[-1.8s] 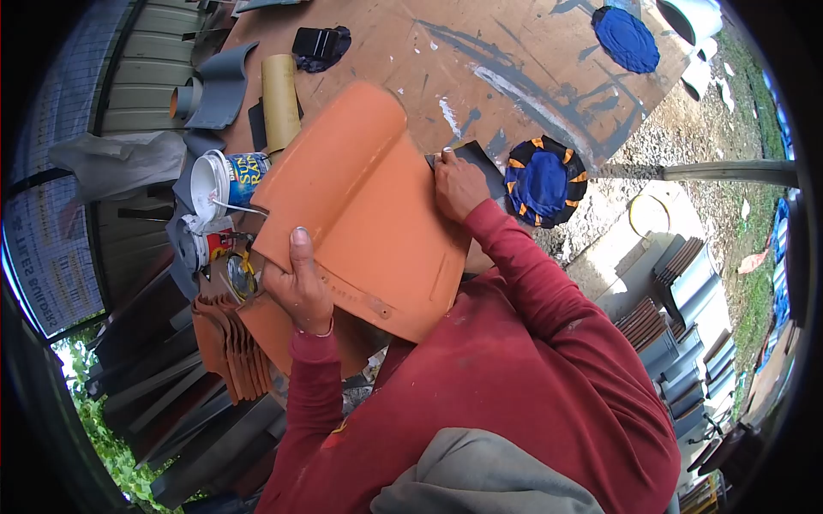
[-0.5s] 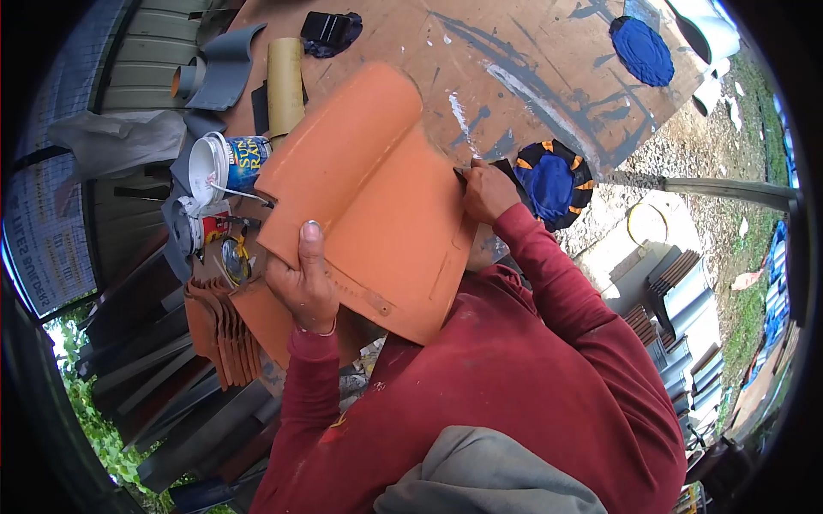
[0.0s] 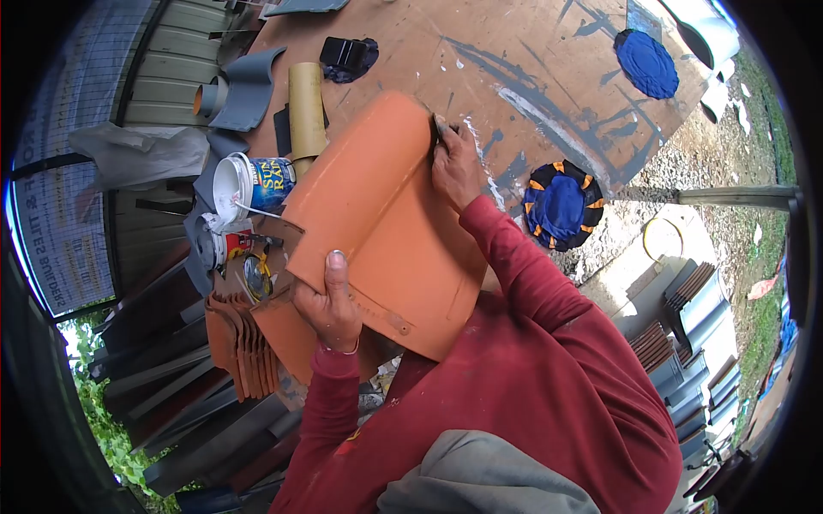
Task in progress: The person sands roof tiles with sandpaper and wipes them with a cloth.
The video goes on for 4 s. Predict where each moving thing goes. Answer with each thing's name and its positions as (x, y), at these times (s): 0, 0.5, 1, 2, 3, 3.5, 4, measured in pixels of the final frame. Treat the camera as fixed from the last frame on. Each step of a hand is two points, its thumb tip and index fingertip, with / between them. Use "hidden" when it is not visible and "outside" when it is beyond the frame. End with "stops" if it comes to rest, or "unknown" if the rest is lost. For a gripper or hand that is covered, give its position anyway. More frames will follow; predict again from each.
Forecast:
terracotta roof tile: (386, 221) (387, 220) (384, 218) (386, 206) (421, 223) (414, 239) (421, 229)
dark folded sandpaper: (440, 131) (422, 110) (433, 128) (423, 79) (516, 62) stops
round blue cloth with black and orange rim: (563, 206) (563, 206) (563, 206) (563, 206) (486, 164) (469, 187) (484, 63)
left hand: (332, 256)/(324, 234) (333, 261)/(325, 235) (328, 248)/(323, 224) (355, 240)/(349, 224) (362, 247)/(354, 218) (367, 259)/(360, 232) (384, 257)/(375, 235)
right hand: (443, 147)/(434, 127) (438, 126)/(417, 98) (443, 143)/(425, 119) (438, 94)/(383, 88) (481, 166)/(480, 150) (478, 188)/(473, 179) (472, 59)/(462, 50)

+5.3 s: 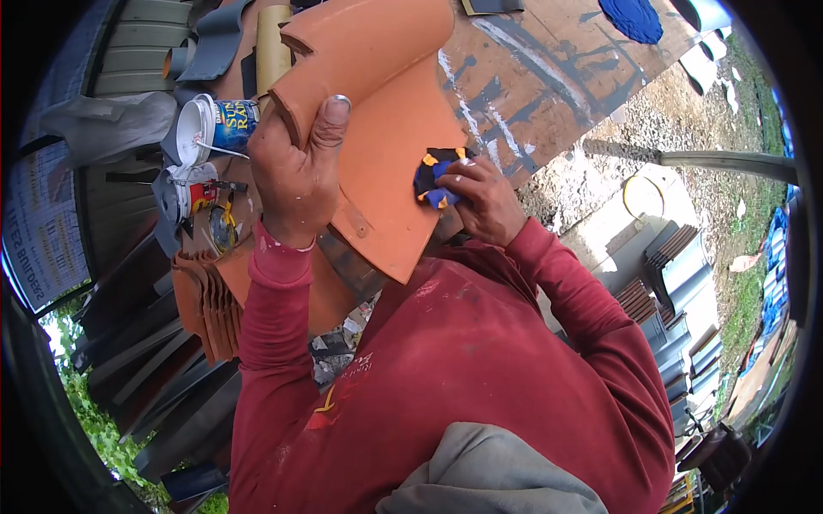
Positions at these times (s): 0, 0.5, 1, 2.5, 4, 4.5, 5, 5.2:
terracotta roof tile: (377, 116) (389, 118) (383, 133) (462, 131) (270, 284) (264, 290) stops
round blue cloth with black and orange rim: (441, 177) (390, 221) (427, 267) (536, 159) (245, 324) (250, 317) (187, 351) (169, 357)
left hand: (340, 96)/(328, 71) (352, 118)/(341, 98) (348, 117)/(336, 97) (427, 177)/(424, 162) (231, 307)/(235, 314) (220, 322)/(224, 326) (210, 355)/(222, 354) (200, 358)/(212, 354)
right hand: (462, 200)/(440, 182) (395, 223)/(362, 197) (436, 283)/(405, 274) (558, 180)/(563, 107) (266, 278)/(291, 258) (272, 276)/(295, 260) (213, 295)/(218, 288) (188, 296)/(191, 288)

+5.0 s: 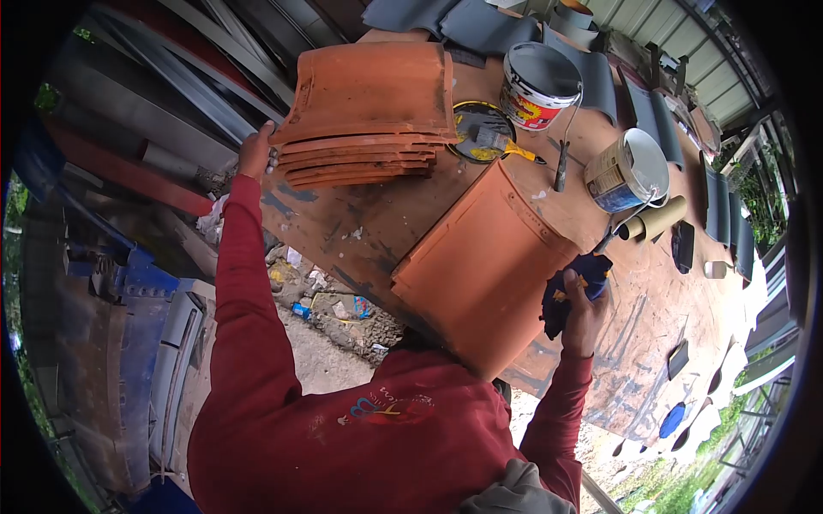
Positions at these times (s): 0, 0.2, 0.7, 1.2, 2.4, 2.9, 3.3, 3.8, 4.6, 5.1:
terracotta roof tile with dark specks: (370, 90) (367, 92) (365, 94) (424, 75) (667, 355) (662, 349) (663, 346) (663, 347) (657, 348) (655, 355)
round blue cloth with black and orange rim: (575, 290) (523, 188) (448, 110) (531, 120) (644, 420) (704, 370) (666, 384) (669, 380) (668, 384) (649, 390)
left hand: (269, 122)/(273, 142) (273, 112)/(283, 133) (288, 129)/(295, 134) (303, 95)/(318, 91) (680, 363)/(694, 347) (692, 357)/(694, 333) (705, 343)/(692, 335) (693, 344)/(681, 342) (694, 353)/(682, 335) (696, 363)/(691, 341)
right hand: (572, 269)/(574, 270) (521, 168)/(519, 163) (425, 106)/(433, 110) (509, 110)/(519, 123) (657, 425)/(649, 412) (710, 366)/(709, 372) (663, 390)/(667, 381) (649, 386)/(675, 380) (660, 387)/(675, 378) (636, 399)/(651, 389)

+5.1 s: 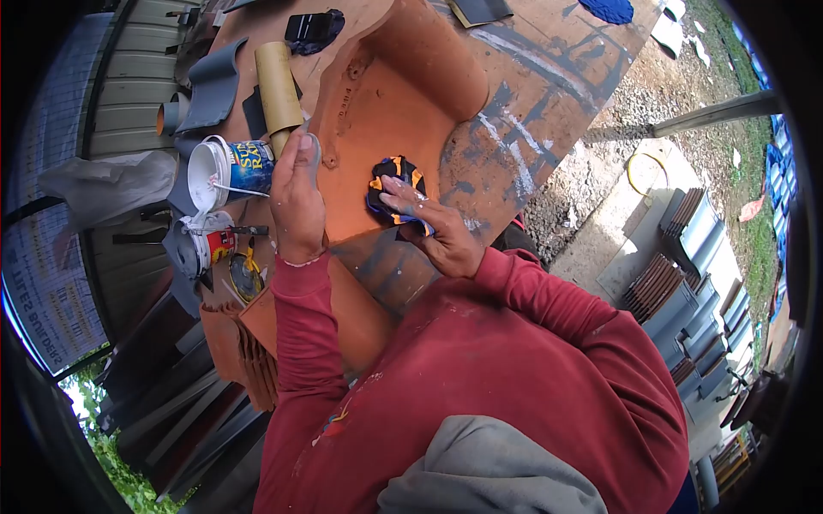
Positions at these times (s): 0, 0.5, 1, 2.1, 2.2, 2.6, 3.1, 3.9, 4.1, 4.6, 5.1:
terracotta roof tile with dark specks: (396, 118) (393, 123) (396, 120) (364, 123) (369, 117) (383, 129) (401, 158) (402, 128) (399, 124) (394, 143) (386, 169)
round blue cloth with black and orange rim: (396, 193) (424, 183) (421, 189) (366, 149) (371, 149) (360, 117) (396, 11) (429, 54) (393, 23) (347, 58) (405, 68)
left hand: (304, 140)/(302, 130) (298, 140)/(317, 131) (309, 140)/(327, 131) (295, 167)/(311, 155) (300, 164)/(318, 152) (325, 165)/(335, 157) (336, 143)/(316, 119) (349, 90)/(324, 75) (362, 73)/(339, 66) (328, 87)/(315, 92) (305, 158)/(307, 160)
right hand: (405, 224)/(388, 196) (425, 205)/(417, 176) (410, 216)/(405, 185) (377, 150)/(362, 122) (381, 153)/(361, 126) (373, 126)/(360, 95) (388, 28)/outside (438, 47)/(423, 43) (415, 15)/(394, 6) (358, 53)/(340, 43) (415, 64)/(417, 51)

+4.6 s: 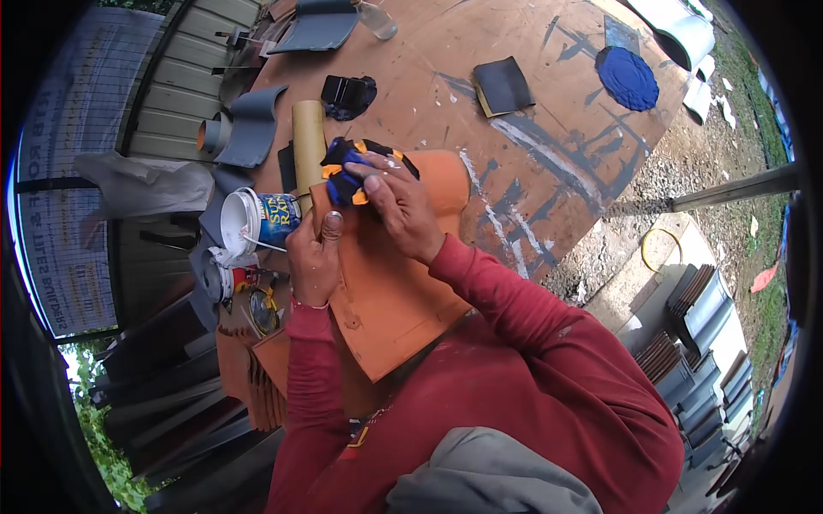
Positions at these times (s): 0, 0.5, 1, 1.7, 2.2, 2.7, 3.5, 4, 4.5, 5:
terracotta roof tile with dark specks: (392, 263) (385, 280) (382, 266) (384, 292) (386, 296) (388, 299) (418, 336) (424, 342) (427, 341) (410, 313)
dark folded sandpaper: (503, 87) (503, 87) (503, 87) (475, 204) (462, 254) (490, 230) (488, 213) (478, 245) (479, 201) (460, 206)
round blue cloth with black and orange rim: (363, 170) (422, 164) (493, 174) stops
left hand: (340, 212)/(332, 203) (319, 268)/(322, 261) (317, 253)/(320, 247) (312, 298)/(310, 289) (289, 287)/(304, 277) (278, 313)/(301, 282) (353, 357)/(362, 321) (367, 370)/(368, 329) (358, 363)/(362, 328) (326, 311)/(331, 285)
right hand: (367, 182)/(354, 164) (428, 170)/(432, 155) (488, 130)/(501, 118) (487, 218)/(475, 184) (475, 269)/(461, 245) (491, 250)/(494, 218) (470, 235)/(492, 201) (468, 266)/(480, 225) (453, 220)/(464, 182) (449, 224)/(460, 190)

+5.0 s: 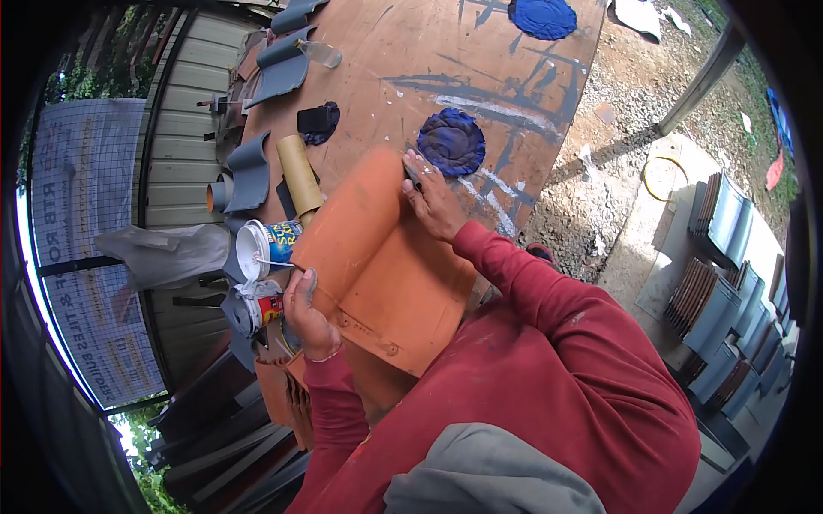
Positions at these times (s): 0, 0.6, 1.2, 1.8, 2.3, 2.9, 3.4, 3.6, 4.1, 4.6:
terracotta roof tile with dark specks: (383, 263) (376, 259) (371, 268) (369, 274) (372, 278) (368, 280) (375, 278) (374, 277) (378, 277) (383, 276)
dark folded sandpaper: (414, 170) (410, 180) (433, 213) (424, 215) (441, 229) (442, 229) (440, 221) (456, 230) (445, 218) (438, 216)
left hand: (307, 270)/(311, 253) (295, 257)/(302, 247) (297, 266)/(308, 258) (298, 273)/(305, 268) (302, 282)/(310, 277) (300, 279)/(307, 274) (306, 282)/(311, 275) (304, 284)/(310, 278) (307, 282)/(313, 275) (306, 287)/(311, 282)
right hand: (405, 184)/(409, 156) (399, 201)/(404, 176) (406, 232)/(411, 209) (408, 236)/(411, 207) (436, 253)/(426, 223) (445, 250)/(426, 224) (436, 242)/(424, 218) (449, 251)/(441, 230) (443, 245)/(430, 220) (442, 238)/(426, 217)

